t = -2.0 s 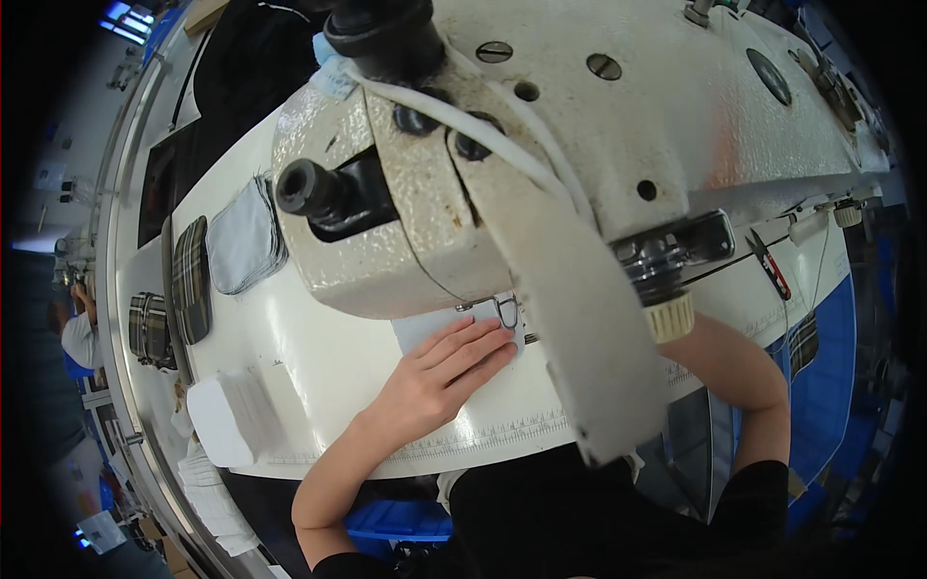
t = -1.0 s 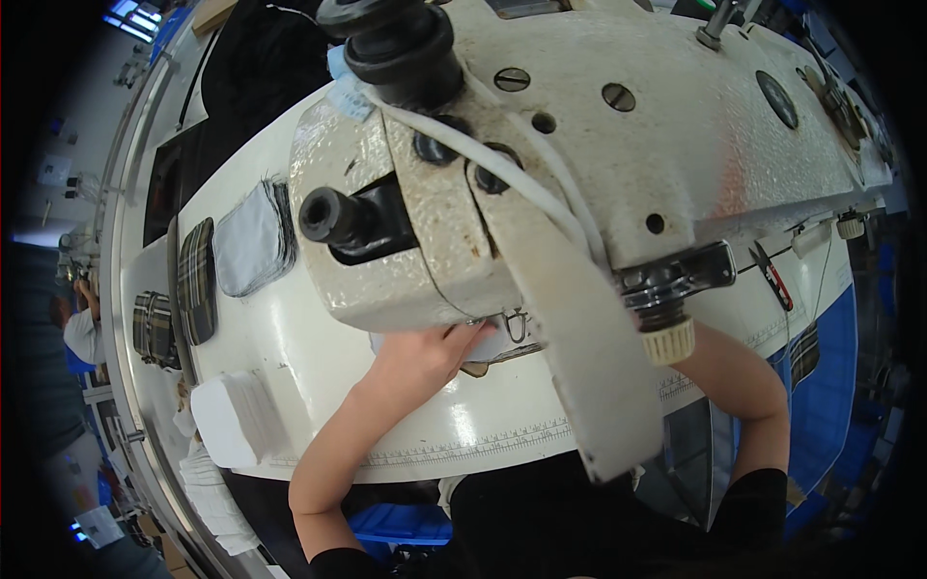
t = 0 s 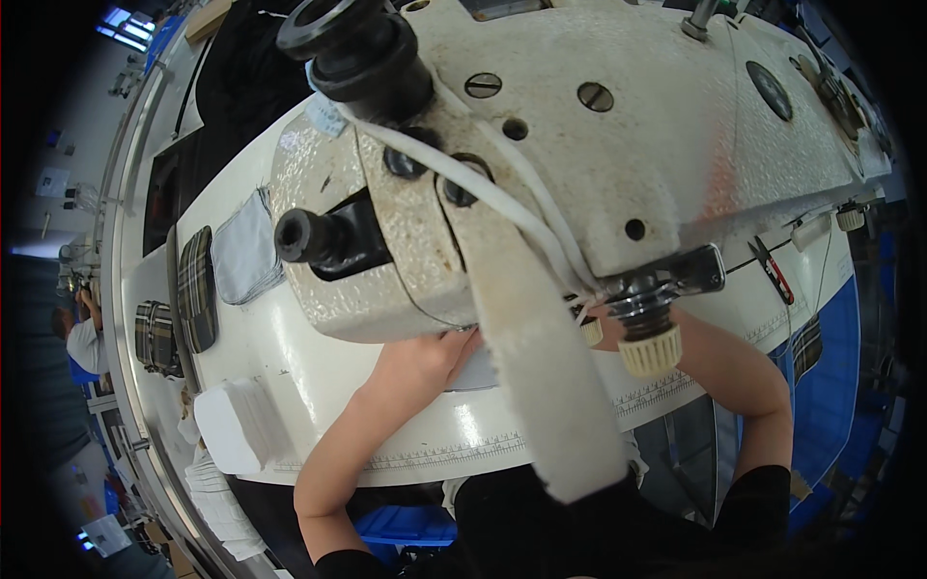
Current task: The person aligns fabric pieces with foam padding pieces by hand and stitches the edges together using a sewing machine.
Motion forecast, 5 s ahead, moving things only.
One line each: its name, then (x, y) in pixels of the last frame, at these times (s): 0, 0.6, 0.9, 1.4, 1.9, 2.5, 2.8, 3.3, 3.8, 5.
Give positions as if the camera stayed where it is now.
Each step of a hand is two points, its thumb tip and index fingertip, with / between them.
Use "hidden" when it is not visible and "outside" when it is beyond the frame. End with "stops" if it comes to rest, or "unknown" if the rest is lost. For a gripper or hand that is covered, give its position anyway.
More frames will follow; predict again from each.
plaid fabric piece with white padding backing: (475, 371) (428, 336) (401, 316) (362, 286) (409, 294) (197, 342) (241, 256) stops
dark plaid fabric piece: hidden hidden hidden hidden (687, 255) (687, 255) (687, 255) (631, 253) (651, 243) (430, 364)
left hand: (472, 346)/(472, 322) (452, 364)/(480, 327) (450, 324)/(458, 288) (458, 312)/(459, 287) (456, 353)/(453, 285) (181, 365)/(185, 336) (265, 269)/(256, 225) (276, 267)/(248, 230) (407, 408)/(400, 358) (253, 442)/(246, 438)
right hand: (553, 308)/(562, 305) (556, 312)/(562, 310) (560, 310)/(562, 308) (572, 306)/(566, 302) (558, 303)/(539, 286) (554, 294)/(559, 288) (564, 302)/(557, 291) (644, 253)/(646, 237) (666, 206)/(669, 176) (408, 431)/(374, 422)

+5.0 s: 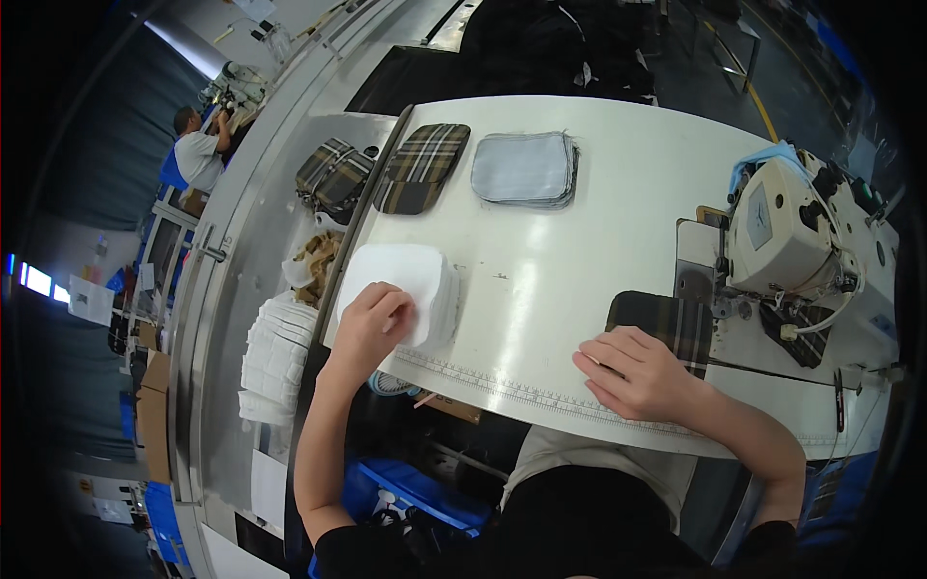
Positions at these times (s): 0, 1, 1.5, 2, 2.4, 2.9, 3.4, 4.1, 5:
dark plaid fabric piece: (660, 330) (660, 334) (660, 334) (694, 333) (623, 399) (629, 403) hidden hidden (690, 371)
white foam padding piece: (391, 291) (270, 267) (588, 396) (649, 353) (643, 362) (639, 364) (643, 363) (640, 355) (658, 329)
left hand: (409, 313)/(408, 304) (274, 275)/(282, 255) (611, 363)/(618, 343) (677, 313)/(676, 305) (656, 320)/(659, 310) (654, 326)/(660, 315) (658, 324)/(664, 313) (660, 353)/(679, 340) (672, 370)/(688, 334)
right hand: (593, 379)/(583, 353) (448, 351)/(440, 309) (611, 383)/(593, 377) (693, 381)/(685, 353) (686, 389)/(687, 362) (681, 396)/(685, 363) (687, 396)/(690, 362) (688, 394)/(692, 361) (700, 361)/(708, 325)

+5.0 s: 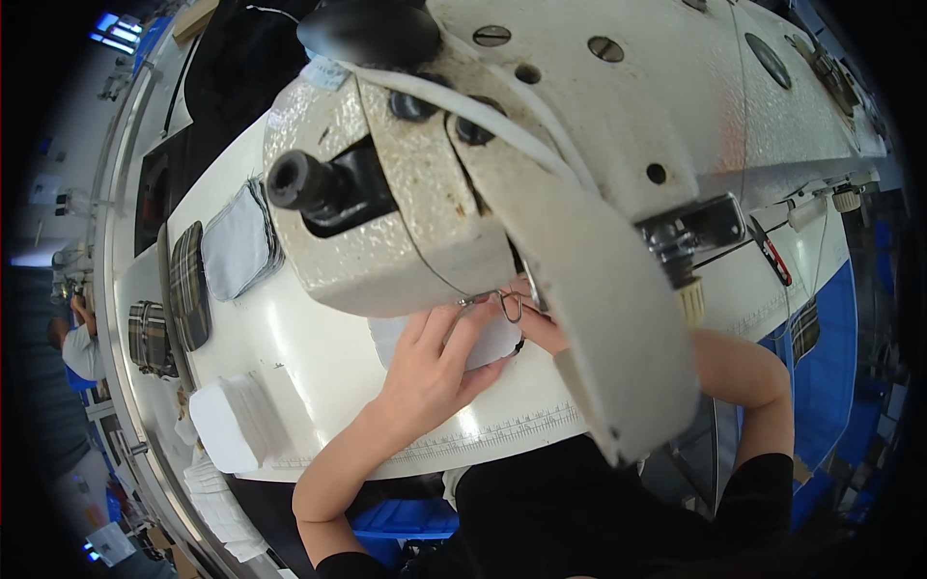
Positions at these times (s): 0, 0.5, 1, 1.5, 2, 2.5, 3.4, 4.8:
white foam padding piece: (446, 327) (412, 337) (414, 331) (437, 344) (460, 357) (457, 337) hidden hidden
left hand: (494, 358)/(487, 311) (472, 366)/(487, 346) (460, 369)/(492, 344) (437, 306)/(442, 292) (468, 315)/(461, 302) (424, 312)/(421, 300) (451, 348)/(470, 330) (446, 307)/(447, 288)
right hand: (528, 324)/(504, 289) (552, 368)/(535, 353) (551, 351)/(532, 335) (542, 292)/(550, 289) (546, 291)/(548, 284) (548, 310)/(551, 302) (546, 298)/(551, 294) (541, 291)/(555, 289)

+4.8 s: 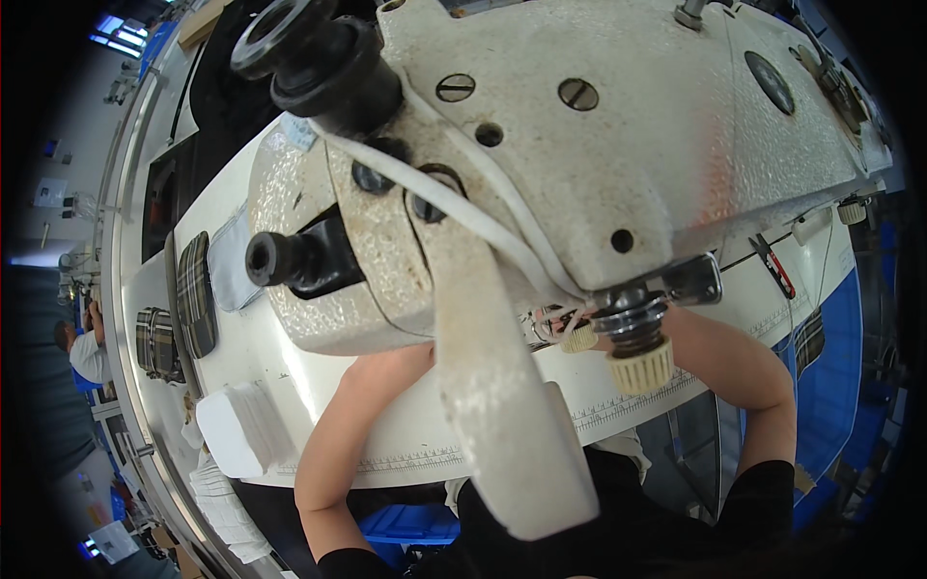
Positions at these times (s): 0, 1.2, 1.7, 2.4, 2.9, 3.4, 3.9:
white foam padding piece: hidden hidden (363, 307) (429, 419) (185, 256) (249, 242) (243, 253)
dark plaid fabric piece: hidden hidden hidden (686, 250) (686, 250) (686, 250) (634, 243)
left hand: (451, 319)/(452, 299) (445, 336)/(452, 305) (467, 315)/(464, 289) (470, 471)/(457, 400) (209, 287)/(192, 245) (270, 238)/(254, 212) (333, 314)/(324, 279)
right hand: (544, 306)/(558, 304) (549, 307)/(558, 302) (563, 303)/(554, 295) (559, 293)/(562, 290) (564, 284)/(527, 274) (576, 311)/(560, 298) (646, 220)/(640, 201)

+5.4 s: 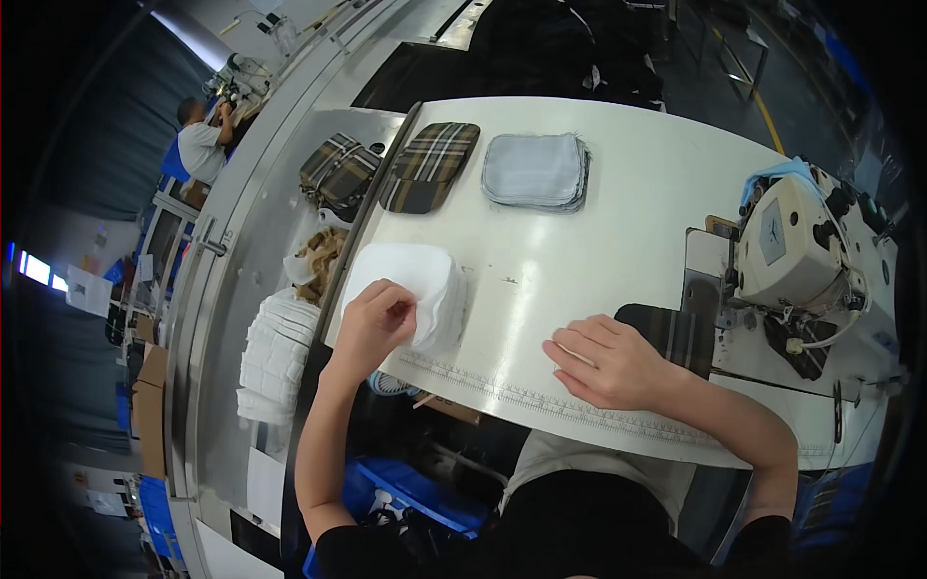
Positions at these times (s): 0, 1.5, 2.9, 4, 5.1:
dark plaid fabric piece: (666, 339) (720, 333) (706, 396) (708, 378) hidden
white foam padding piece: (398, 291) (660, 364) (661, 368) (662, 339) hidden
left hand: (412, 310)/(411, 301) (678, 326)/(675, 318) (671, 358)/(682, 348) (668, 387)/(688, 369) (640, 348)/(653, 344)
right hand: (562, 374)/(549, 342) (697, 392)/(688, 363) (701, 391)/(705, 356) (704, 407)/(706, 382) (709, 370)/(716, 369)

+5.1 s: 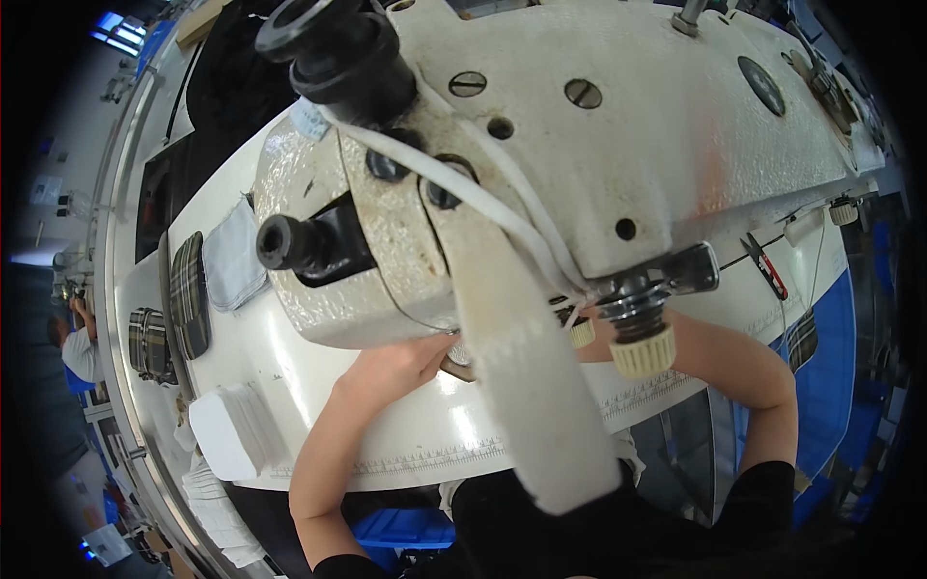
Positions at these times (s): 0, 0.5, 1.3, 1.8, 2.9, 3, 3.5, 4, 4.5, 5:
white foam padding piece: hidden hidden (461, 355) (424, 350) hidden hidden hidden (405, 358) hidden hidden
left hand: (444, 346)/(455, 333) (439, 340)/(448, 306) (458, 337)/(452, 323) (462, 381)/(488, 353) (448, 352)/(457, 334) (443, 351)/(455, 332) (430, 314)/(429, 291) (461, 388)/(483, 363) (436, 354)/(458, 328) (441, 316)/(454, 290)
right hand: (534, 325)/(543, 318) (542, 311)/(542, 306) (536, 310)/(538, 304) (540, 323)/(546, 316) (538, 310)/(552, 306) (537, 312)/(551, 308) (533, 310)/(550, 305) (536, 311)/(550, 307) (539, 311)/(549, 308) (550, 308)/(543, 304)

